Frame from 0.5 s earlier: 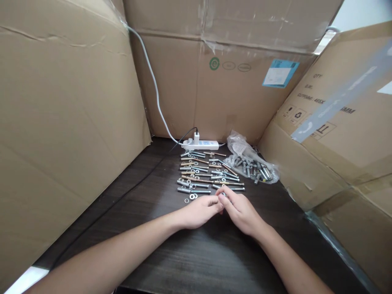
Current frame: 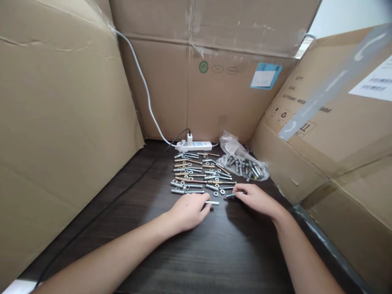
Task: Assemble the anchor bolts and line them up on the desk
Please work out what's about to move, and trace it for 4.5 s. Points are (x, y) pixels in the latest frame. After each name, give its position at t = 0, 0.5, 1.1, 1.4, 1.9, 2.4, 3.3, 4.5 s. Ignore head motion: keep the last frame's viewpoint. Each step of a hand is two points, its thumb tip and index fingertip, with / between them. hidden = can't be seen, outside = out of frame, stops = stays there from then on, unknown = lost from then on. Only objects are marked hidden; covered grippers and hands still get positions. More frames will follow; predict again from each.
silver bolt sleeve: (212, 203) (220, 198) (215, 195) (213, 194) hidden hidden hidden (210, 190)
left hand: (212, 205)/(209, 208) (218, 199)/(215, 198) (218, 196)/(216, 195) (230, 219)/(226, 214) (221, 203)/(225, 203) (209, 212)/(217, 210) (206, 204)/(215, 202) (201, 200)/(201, 207)
right hand: (238, 193)/(235, 198) (237, 195)/(231, 193) (232, 192)/(228, 191) (233, 185)/(230, 185) (233, 184)/(231, 187) (229, 199)/(228, 201) (233, 191)/(228, 191) (257, 171)/(254, 170)

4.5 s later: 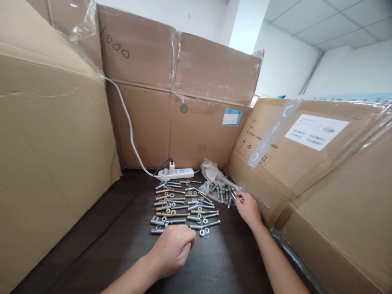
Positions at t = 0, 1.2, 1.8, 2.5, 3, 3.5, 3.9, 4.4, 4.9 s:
silver anchor bolt: (236, 196) (188, 215) (194, 226) (194, 232) stops
left hand: (187, 242)/(187, 251) (183, 216)/(185, 212) (189, 228)/(192, 226) (187, 230)/(188, 230) (188, 223)/(186, 236) (189, 228)/(189, 234) (191, 231)/(191, 230) (189, 229)/(190, 228) (187, 225)/(187, 231)
right hand: (238, 199)/(235, 197) (191, 219)/(192, 222) (192, 228)/(188, 228) (189, 236)/(186, 232) (188, 237)/(186, 230) (191, 237)/(190, 231) stops

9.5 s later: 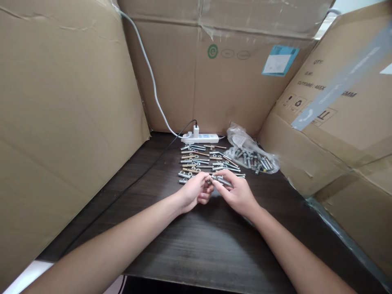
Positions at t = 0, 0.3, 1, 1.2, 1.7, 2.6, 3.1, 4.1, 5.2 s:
silver anchor bolt: (221, 180) (219, 183) (220, 185) (220, 184) (220, 183) (263, 170) (263, 174) hidden hidden
left hand: (210, 175)/(209, 184) (210, 176)/(209, 184) (211, 178)/(210, 186) (209, 176)/(209, 186) (217, 177)/(212, 186) (219, 170)/(214, 177) (246, 167)/(244, 167) (259, 181)/(259, 182) (262, 165)/(260, 160)
right hand: (215, 184)/(212, 179) (213, 186)/(209, 180) (215, 186)/(213, 183) (220, 185)/(217, 186) (216, 185)/(213, 180) (261, 172)/(257, 174) (264, 175)/(259, 174) (268, 168)/(262, 166) (285, 162)/(277, 158)

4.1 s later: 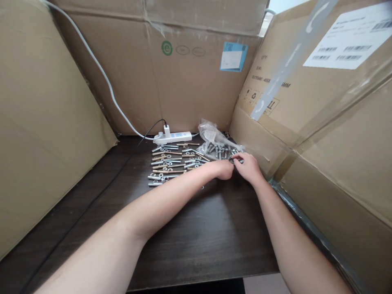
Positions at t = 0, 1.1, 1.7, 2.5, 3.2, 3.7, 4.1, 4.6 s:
silver anchor bolt: hidden hidden (220, 151) (176, 193) (181, 184) (181, 188) stops
left hand: (228, 174)/(229, 175) (231, 158)/(230, 154) (223, 153)/(220, 153) (172, 184)/(174, 188) (174, 185)/(178, 181) (173, 182)/(173, 198) (173, 184)/(178, 185) (174, 184)/(174, 192)
right hand: (236, 160)/(231, 159) (247, 153)/(241, 150) (236, 156)/(232, 154) (204, 173)/(199, 179) (177, 188)/(175, 186) (176, 193)/(174, 191) (179, 188)/(179, 190) (177, 190)/(179, 190)

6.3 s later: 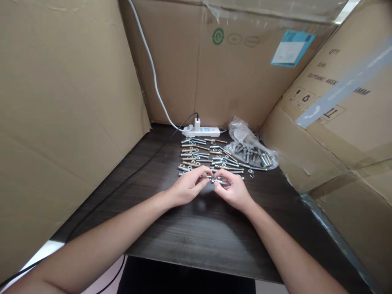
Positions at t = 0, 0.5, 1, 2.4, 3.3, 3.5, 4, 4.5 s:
left hand: (209, 180)/(212, 179) (209, 182)/(213, 184) (210, 183)/(207, 192) (210, 181)/(211, 180) (209, 182)/(206, 191) (207, 183)/(213, 181) (208, 182)/(211, 182) (207, 181)/(210, 183)

